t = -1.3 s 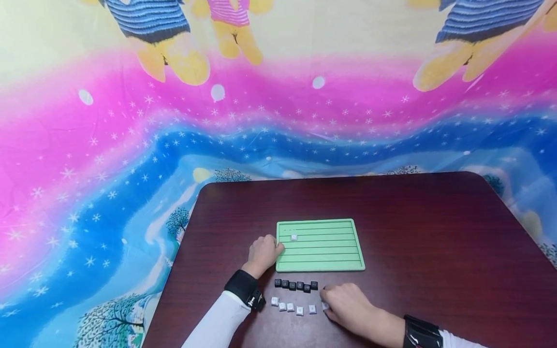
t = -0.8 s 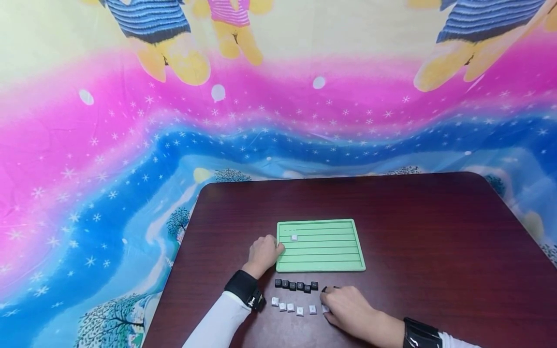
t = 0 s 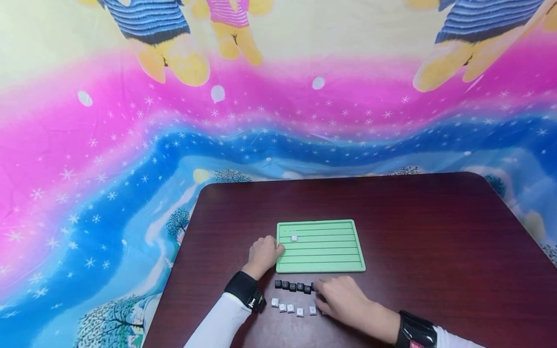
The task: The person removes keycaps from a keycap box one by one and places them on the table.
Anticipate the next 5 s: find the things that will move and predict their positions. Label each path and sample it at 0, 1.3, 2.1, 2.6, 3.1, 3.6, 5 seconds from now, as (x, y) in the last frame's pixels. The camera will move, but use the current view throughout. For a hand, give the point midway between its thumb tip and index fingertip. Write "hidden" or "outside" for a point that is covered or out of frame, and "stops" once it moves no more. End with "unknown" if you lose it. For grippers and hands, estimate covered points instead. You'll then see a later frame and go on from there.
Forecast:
white keycap: (294, 238) (294, 238) (294, 237) (294, 239) (295, 238) (297, 239) (303, 244)
right hand: (322, 298) (302, 252) (298, 237) (298, 241) (299, 240) (301, 241) (306, 244)

